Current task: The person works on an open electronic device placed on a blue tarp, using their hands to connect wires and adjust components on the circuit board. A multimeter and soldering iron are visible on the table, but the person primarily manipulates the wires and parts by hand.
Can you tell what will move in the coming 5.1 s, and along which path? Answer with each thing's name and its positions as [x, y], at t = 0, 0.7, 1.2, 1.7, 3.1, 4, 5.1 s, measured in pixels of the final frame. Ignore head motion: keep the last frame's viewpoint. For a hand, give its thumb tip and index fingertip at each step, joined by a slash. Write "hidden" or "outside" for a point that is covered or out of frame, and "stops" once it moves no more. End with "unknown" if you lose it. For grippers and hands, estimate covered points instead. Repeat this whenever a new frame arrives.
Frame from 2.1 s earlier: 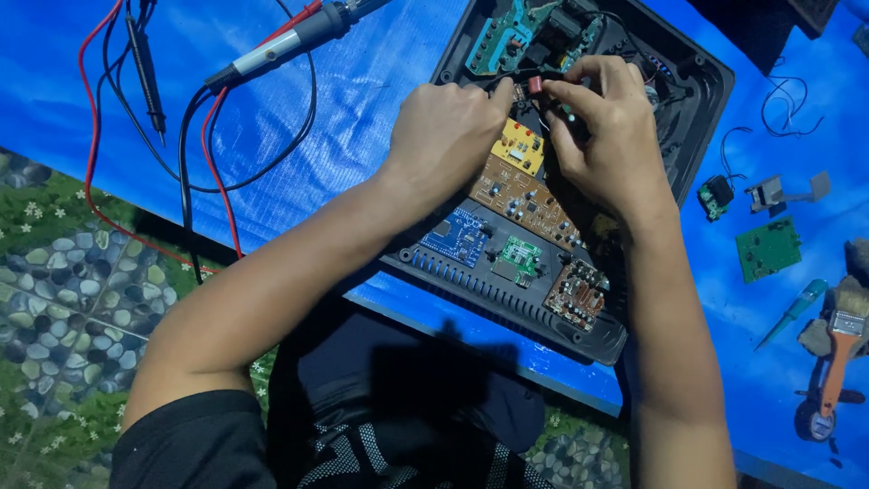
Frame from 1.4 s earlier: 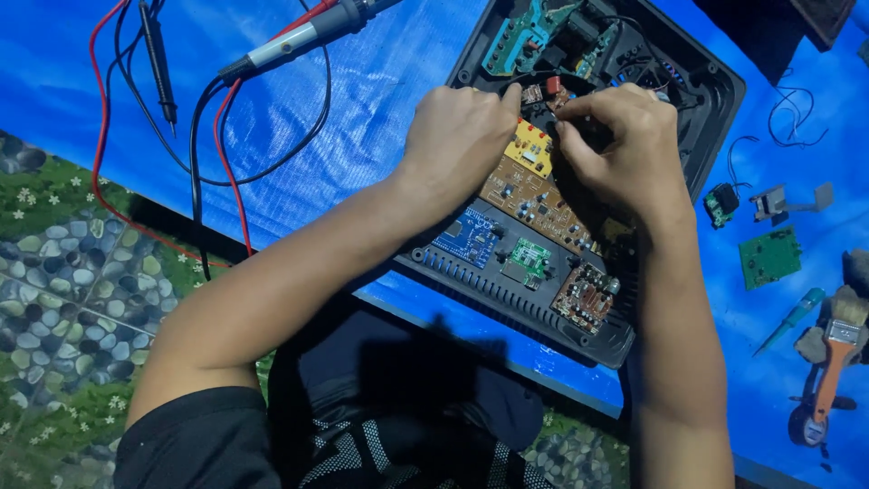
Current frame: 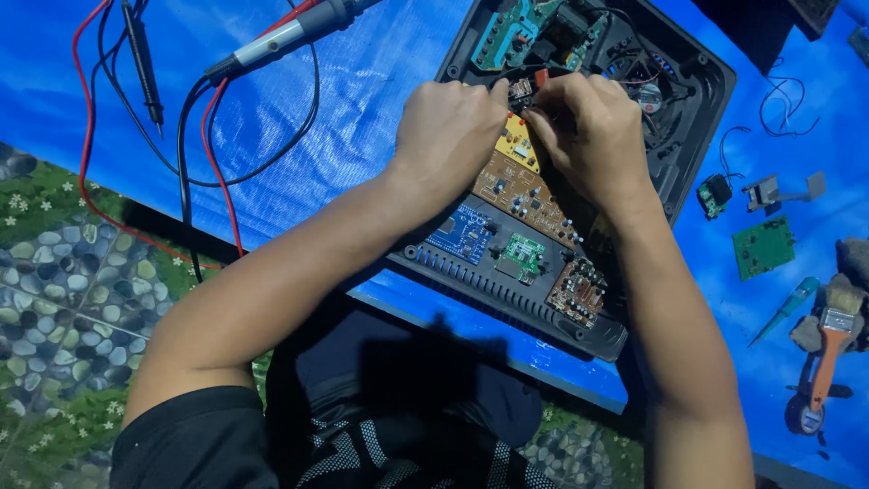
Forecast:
short white wire: [528, 109] [530, 120] [530, 115] [538, 124] [538, 102] [535, 111] [529, 118]
right hand: [532, 115]/[544, 95] [544, 122]/[546, 111] [540, 117]/[552, 104] [557, 138]/[553, 118] [557, 110]/[554, 99] [546, 120]/[551, 109] [533, 121]/[551, 104]

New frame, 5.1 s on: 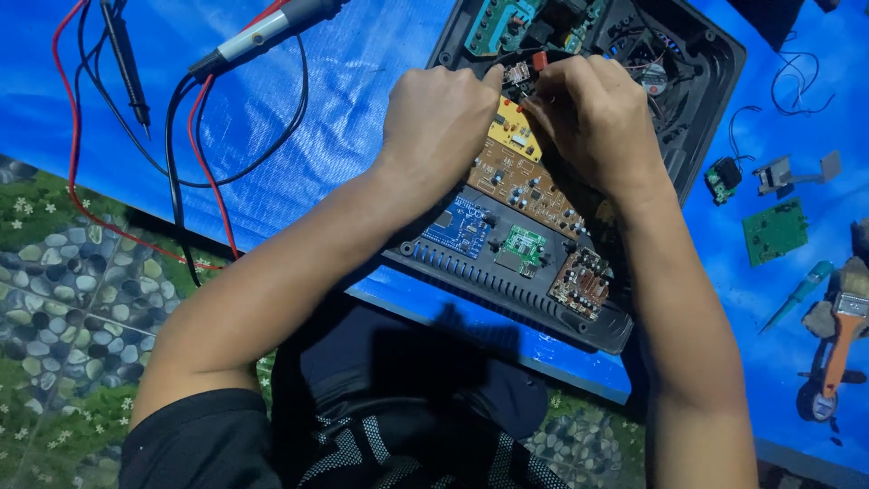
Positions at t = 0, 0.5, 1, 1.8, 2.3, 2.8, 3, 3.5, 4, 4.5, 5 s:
left hand: [471, 90]/[482, 67] [477, 89]/[493, 55] [472, 93]/[498, 45] [479, 70]/[495, 23] [472, 45]/[489, 1] outside outside outside outside outside [499, 68]/[527, 56]
right hand: [531, 101]/[549, 82] [531, 103]/[547, 87] [578, 75]/[577, 63] [567, 103]/[582, 87] [604, 74]/[604, 61] [653, 106]/[654, 82] [690, 102]/[691, 81] [631, 100]/[630, 74] [622, 110]/[619, 81] [637, 107]/[635, 73] [572, 109]/[558, 75]

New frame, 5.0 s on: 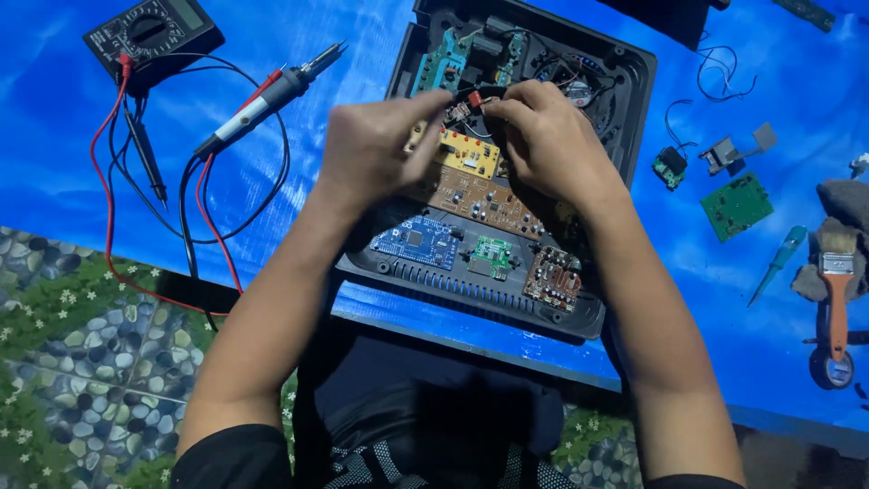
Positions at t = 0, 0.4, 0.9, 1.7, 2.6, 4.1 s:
short white wire: [481, 130] [485, 129] [482, 127] [487, 113] stops
left hand: [433, 111]/[450, 98] [440, 125]/[449, 114] [439, 121]/[446, 110] [434, 124]/[434, 123] [434, 123]/[434, 123] [450, 116]/[437, 121]
right hand: [511, 132]/[491, 107] [516, 133]/[501, 99] [513, 132]/[502, 102] [518, 129]/[488, 97] [518, 127]/[501, 94] [500, 113]/[497, 99]

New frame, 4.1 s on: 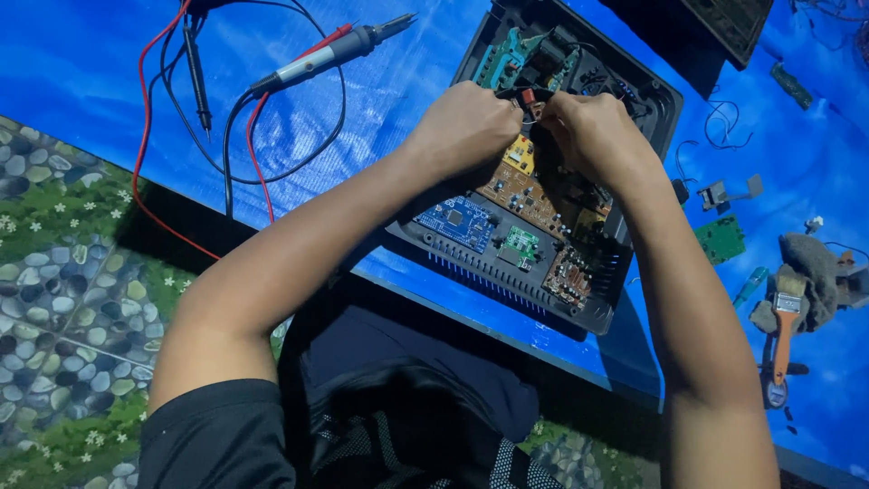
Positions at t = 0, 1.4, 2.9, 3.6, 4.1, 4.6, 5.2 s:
short white wire: [532, 122] [528, 122] [545, 150] stops
left hand: [505, 121]/[490, 123] [497, 127]/[494, 123] [457, 169]/[473, 149] [415, 358]/[410, 361] [529, 359]/[513, 387] [514, 287]/[495, 335] [453, 236]/[441, 278]
right hand: [551, 127]/[552, 114] [548, 124]/[544, 116] [556, 143]/[547, 109] [708, 222]/[731, 193] [699, 226]/[715, 205] [685, 216]/[689, 206] [685, 216]/[692, 197]

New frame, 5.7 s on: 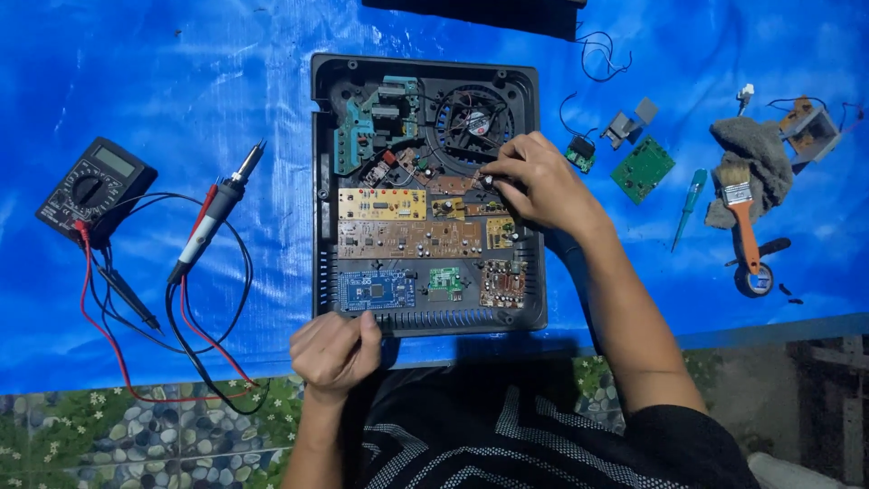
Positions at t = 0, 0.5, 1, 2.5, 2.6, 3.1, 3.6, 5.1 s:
left hand: [361, 309]/[367, 334] [413, 283]/[410, 258] [458, 215]/[458, 193] [441, 206]/[446, 187] [448, 201]/[451, 186] [459, 193]/[450, 197] [458, 197]/[450, 199] [453, 186]/[451, 169]
right hand: [499, 182]/[488, 173] [500, 177]/[494, 172] [506, 160]/[497, 156] [506, 172]/[497, 168] [504, 172]/[493, 166] [497, 179]/[490, 174] [496, 179]/[487, 176] [499, 184]/[494, 173]

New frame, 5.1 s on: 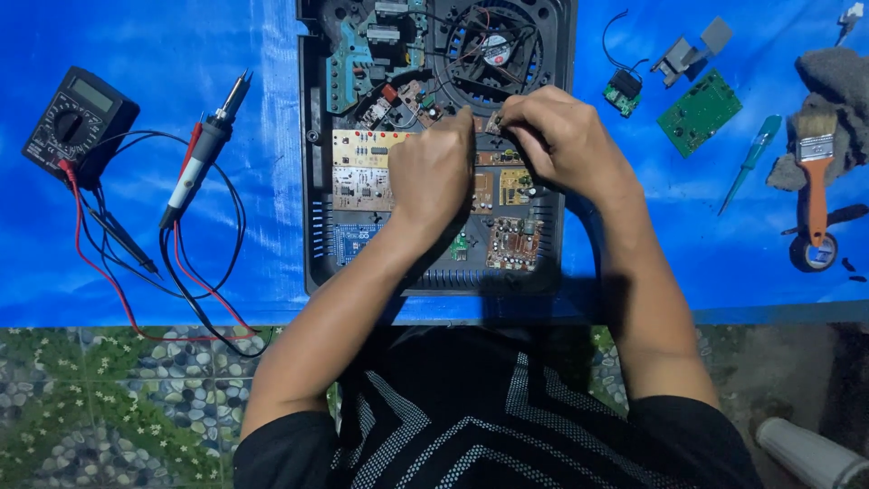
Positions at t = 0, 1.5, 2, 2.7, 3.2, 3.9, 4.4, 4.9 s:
thin black wire: hidden [503, 125] [505, 123] [512, 111] [516, 103] [510, 108] [498, 99] [494, 105]
left hand: [460, 133]/[459, 112] [417, 174]/[427, 125] [417, 175]/[425, 129] [445, 160]/[442, 130] [470, 168]/[467, 113] [474, 161]/[477, 114] [469, 160]/[481, 108] [482, 165]/[478, 116]
right hand: [515, 132]/[510, 119] [513, 133]/[506, 122] [515, 132]/[508, 119] [529, 114]/[520, 101] [534, 102]/[527, 93] [521, 111]/[517, 105] [510, 100]/[506, 91] [509, 109]/[504, 99]

